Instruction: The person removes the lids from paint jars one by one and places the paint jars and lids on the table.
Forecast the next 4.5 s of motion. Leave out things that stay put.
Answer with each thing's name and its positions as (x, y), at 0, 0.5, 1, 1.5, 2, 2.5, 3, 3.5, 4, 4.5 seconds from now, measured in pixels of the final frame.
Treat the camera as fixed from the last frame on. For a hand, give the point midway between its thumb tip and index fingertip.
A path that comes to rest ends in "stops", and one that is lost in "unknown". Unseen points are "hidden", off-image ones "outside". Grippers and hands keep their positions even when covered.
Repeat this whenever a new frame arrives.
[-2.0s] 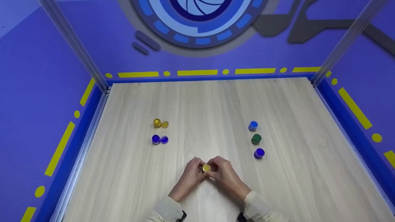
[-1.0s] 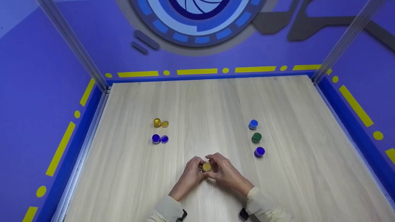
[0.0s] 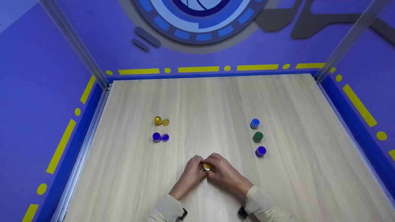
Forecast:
yellow paint jar: (205, 168) (207, 167) (207, 168) (207, 162) (203, 152) (194, 138) (190, 128) (187, 120) (186, 117) (186, 117)
yellow paint jar lid: (207, 166) (213, 158) (222, 148) (227, 144) (229, 143) (230, 143) (230, 142) (228, 139) (226, 131) (213, 111)
left hand: (207, 171) (210, 171) (210, 171) (211, 165) (208, 156) (199, 142) (194, 132) (192, 124) (190, 122) (190, 122)
right hand: (207, 169) (213, 161) (223, 150) (229, 146) (230, 145) (231, 146) (232, 146) (229, 142) (226, 134) (213, 114)

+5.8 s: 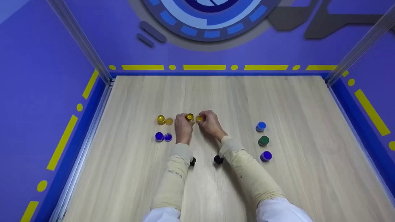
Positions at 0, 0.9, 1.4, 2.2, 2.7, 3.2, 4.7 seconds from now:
right hand: (201, 121) (200, 122) (202, 122) (220, 143) (235, 156) (247, 164) (269, 156)

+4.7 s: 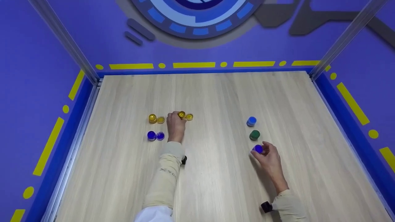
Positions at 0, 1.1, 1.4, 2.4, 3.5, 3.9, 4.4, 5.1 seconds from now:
dark blue paint jar: (258, 150) (237, 153) (228, 154) (216, 155) (205, 163) stops
dark blue paint jar lid: (259, 149) (237, 150) (228, 151) (216, 154) (205, 161) stops
left hand: (186, 120) (183, 119) (181, 119) (199, 144) (206, 165) stops
right hand: (260, 149) (237, 154) (229, 155) (216, 157) (208, 164) (207, 165) (207, 166) (208, 162)

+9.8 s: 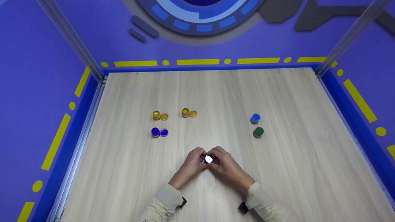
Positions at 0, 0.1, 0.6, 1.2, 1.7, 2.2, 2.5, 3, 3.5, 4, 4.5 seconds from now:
dark blue paint jar: (207, 160) (207, 160) (207, 161) (208, 160) (207, 160) (207, 161) (206, 159) (208, 159) (208, 159) (205, 155) (198, 148)
dark blue paint jar lid: (209, 159) (208, 159) (208, 159) (209, 158) (209, 159) (209, 159) (210, 154) (221, 148) (233, 143) (238, 139) (239, 137)
left hand: (209, 163) (209, 163) (210, 163) (209, 163) (209, 163) (209, 164) (208, 163) (210, 161) (212, 161) (209, 157) (203, 150)
right hand: (208, 161) (208, 161) (209, 161) (207, 162) (207, 162) (208, 161) (210, 158) (219, 151) (232, 146) (239, 141) (240, 139)

